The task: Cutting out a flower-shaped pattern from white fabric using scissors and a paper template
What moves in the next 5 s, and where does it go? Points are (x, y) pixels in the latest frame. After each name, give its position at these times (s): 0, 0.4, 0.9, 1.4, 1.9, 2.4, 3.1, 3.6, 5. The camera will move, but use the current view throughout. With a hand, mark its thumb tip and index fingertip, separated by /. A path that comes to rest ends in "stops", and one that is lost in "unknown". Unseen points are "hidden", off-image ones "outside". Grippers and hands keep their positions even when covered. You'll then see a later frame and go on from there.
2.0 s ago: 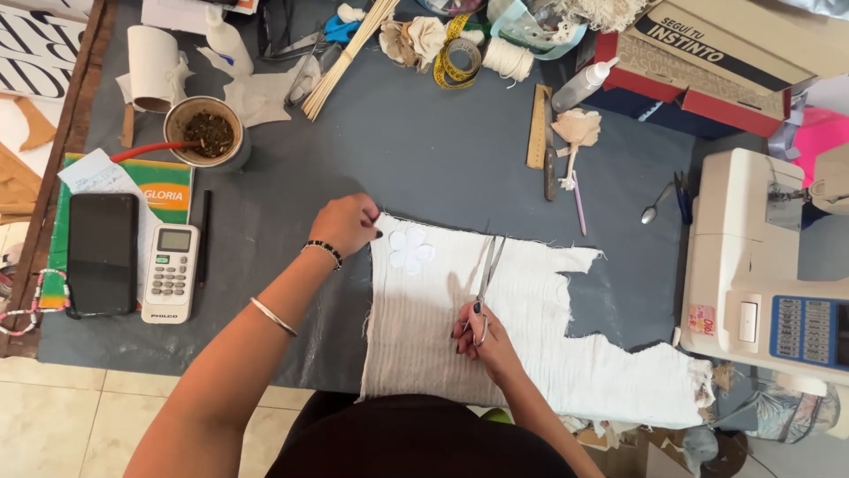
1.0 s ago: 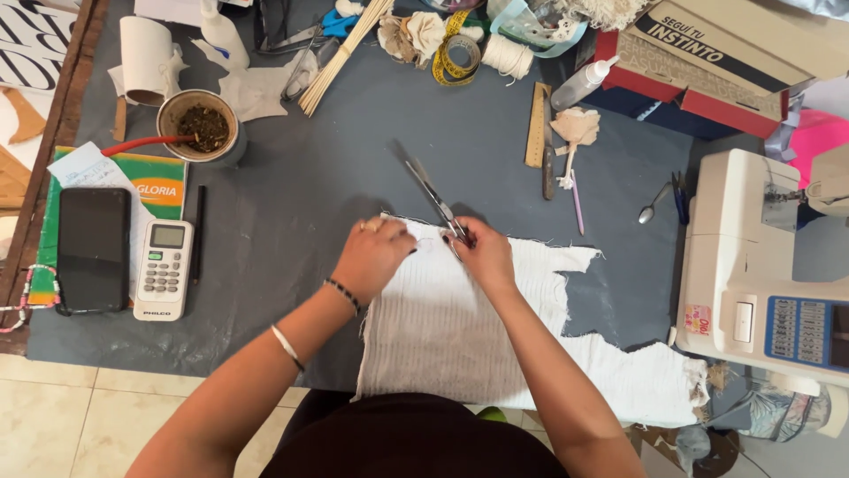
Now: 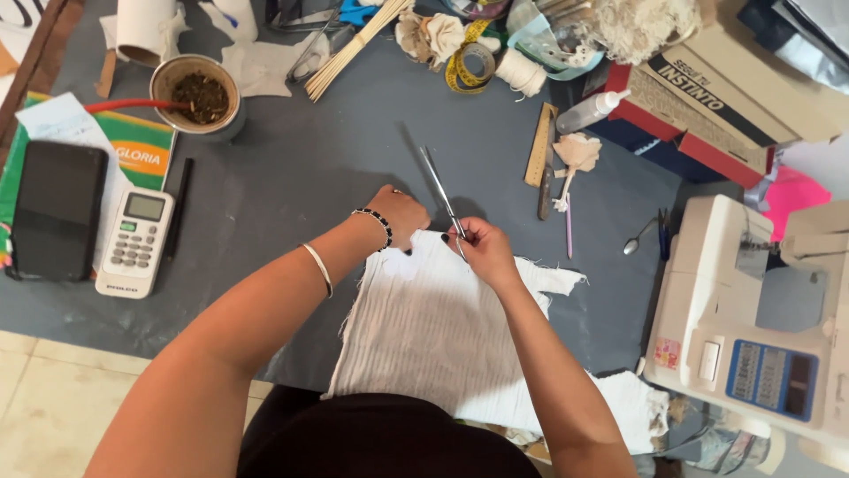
metal scissors: (452, 216) (455, 214) (494, 232) (467, 219) (456, 225) (460, 222) (452, 230) (460, 229) (474, 286)
left hand: (406, 247)/(412, 237) (416, 255)/(421, 234) (421, 251)/(422, 234) (422, 237)/(426, 235) (425, 238)/(428, 238) (423, 239)/(430, 238) (426, 239)/(432, 236) (425, 240)/(431, 234) (423, 248)/(427, 240)
right hand: (448, 241)/(450, 233) (448, 239)/(453, 232) (515, 254)/(530, 225) (496, 236)/(496, 196) (484, 236)/(493, 196) (492, 224)/(500, 189) (479, 239)/(491, 200) (489, 225)/(502, 197) (481, 316)/(510, 301)

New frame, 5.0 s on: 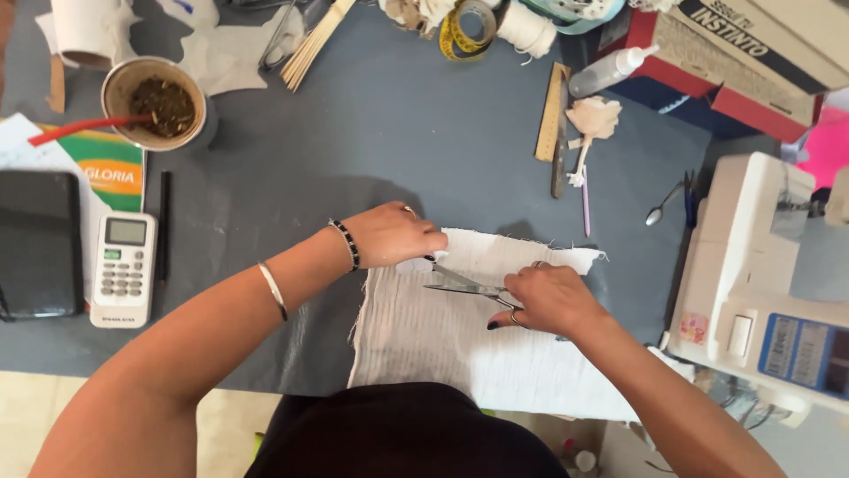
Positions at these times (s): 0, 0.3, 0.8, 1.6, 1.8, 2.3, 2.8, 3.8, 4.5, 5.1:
metal scissors: (486, 291) (489, 291) (463, 288) (441, 283) (442, 284) (422, 281) (410, 278) (492, 276) (532, 289) (562, 345)
paper flower template: (414, 264) (414, 261) (413, 262) (412, 260) (410, 259) (412, 259) (414, 252) (400, 244) (443, 302) (467, 356)
small white fabric piece: hidden hidden hidden hidden hidden hidden hidden (403, 233) (443, 296) (465, 344)
large white ribbed cloth: (497, 339) (491, 338) (488, 338) (489, 337) (489, 337) (489, 338) (489, 337) (519, 341) stops
left hand: (428, 254)/(432, 244) (426, 248)/(432, 238) (431, 253)/(433, 239) (428, 251)/(427, 235) (428, 250)/(428, 235) (429, 248)/(430, 233) (429, 241)/(435, 229) (390, 202)/(393, 194) (419, 298)/(429, 273) (464, 344)/(445, 357)
right hand: (495, 324)/(525, 305) (499, 326)/(532, 308) (468, 320)/(501, 303) (442, 319)/(477, 298) (448, 314)/(480, 300) (422, 314)/(456, 295) (413, 309)/(446, 295) (469, 301)/(457, 291) (455, 292)/(470, 258) (491, 349)/(497, 319)

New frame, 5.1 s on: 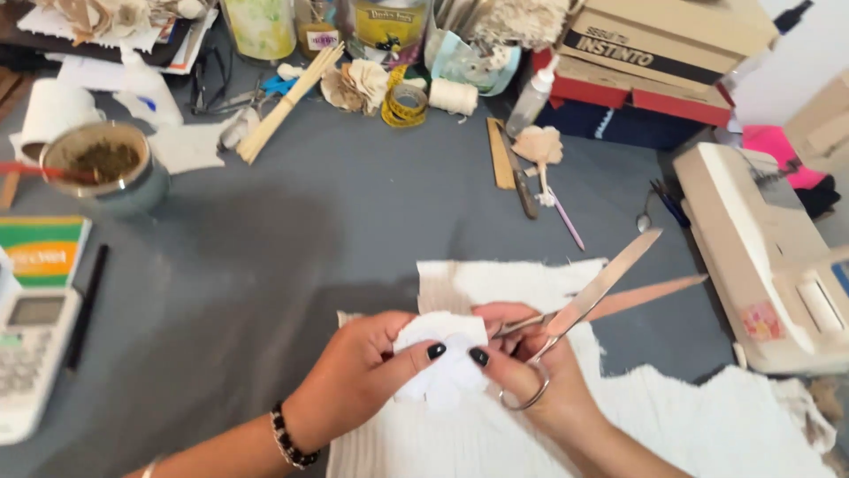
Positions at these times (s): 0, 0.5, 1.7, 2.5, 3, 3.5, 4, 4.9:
metal scissors: (562, 321) (618, 413) (593, 422) (515, 264) (526, 313) outside outside outside
paper flower template: (448, 368) (510, 431) outside (420, 292) (421, 334) outside outside outside
small white fabric piece: (442, 352) (509, 423) outside (417, 285) (417, 327) outside outside outside
left hand: (437, 345)/(419, 371) (509, 423)/(500, 415) outside/(441, 470) (397, 315)/(414, 275) (405, 359)/(419, 314) outside outside outside/(420, 460)
right hand: (478, 355)/(475, 315) (532, 429)/(535, 388) (533, 454)/(536, 445) (455, 290)/(456, 265) (445, 327)/(458, 303) outside outside/(490, 470) outside/(492, 459)

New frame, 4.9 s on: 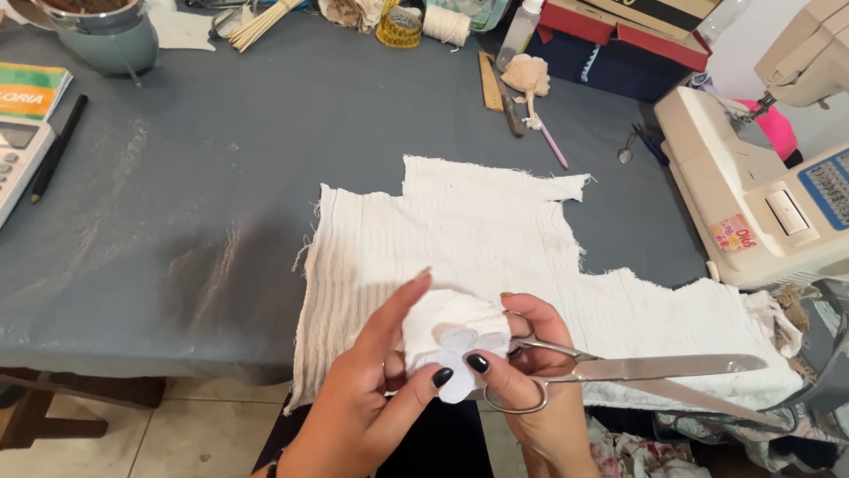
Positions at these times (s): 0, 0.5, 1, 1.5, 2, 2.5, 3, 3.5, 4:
metal scissors: (593, 369) (593, 370) (579, 359) (586, 361) (586, 376) (599, 380) (591, 454) (595, 397) (590, 385)
paper flower template: (458, 361) (453, 375) (445, 372) (446, 378) (449, 373) (465, 378) (465, 396) (465, 414) (460, 383)
small white fabric piece: (454, 335) (455, 336) (445, 336) (444, 345) (451, 355) (475, 346) (470, 426) (465, 394) (464, 368)
left hand: (436, 373)/(426, 279) (434, 390)/(469, 379) (433, 389)/(469, 340) (420, 384)/(459, 346) (431, 376)/(433, 323) (426, 381)/(421, 357) (445, 463)/(457, 462) (442, 406)/(453, 379) (442, 401)/(477, 395)
right hand: (478, 358)/(502, 302) (484, 354)/(504, 321) (473, 356)/(492, 325) (481, 359)/(494, 319) (472, 361)/(497, 325) (497, 358)/(525, 323) (574, 450)/(546, 432) (488, 390)/(500, 364) (485, 367)/(505, 340)

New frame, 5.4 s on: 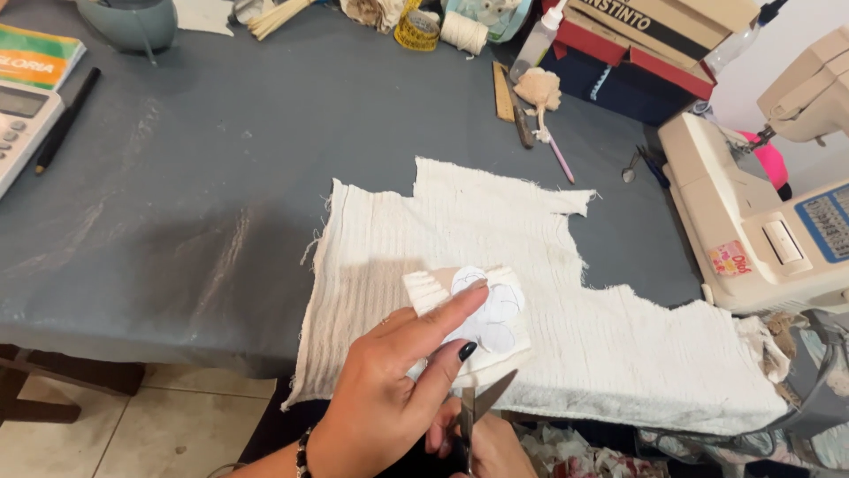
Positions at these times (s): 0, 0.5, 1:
metal scissors: (468, 414) (460, 399) (461, 395)
paper flower template: (480, 312) (470, 299) (463, 292)
small white fabric piece: (471, 319) (457, 309) (448, 302)
left hand: (455, 351)/(480, 295) (449, 344)/(460, 288) (443, 337)/(449, 280)

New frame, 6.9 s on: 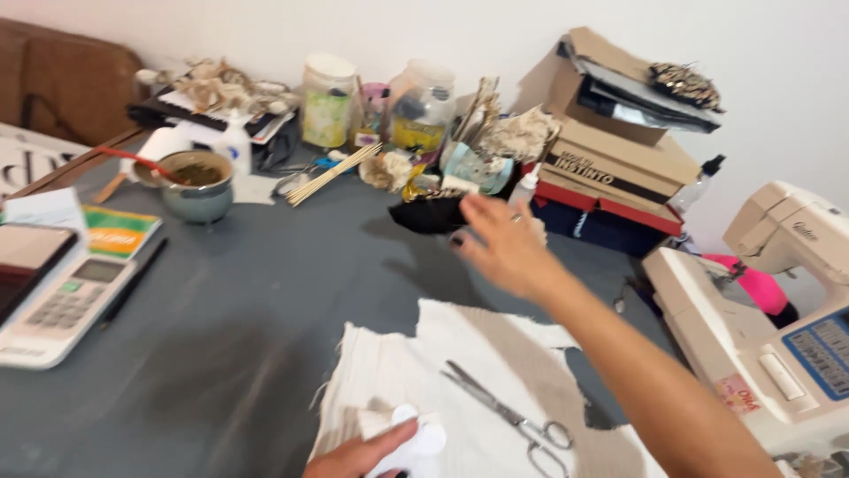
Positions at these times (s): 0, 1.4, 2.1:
paper flower template: (414, 441) (431, 472) (422, 417)
small white fabric piece: (398, 441) outside (414, 427)
black pincushion with pins: (431, 214) (383, 266) (383, 266)
left hand: (417, 420)/(416, 450) outside/(432, 448) (396, 445)/(427, 401)
right hand: (460, 241)/(463, 205) (486, 384)/(471, 369) (401, 265)/(391, 259)

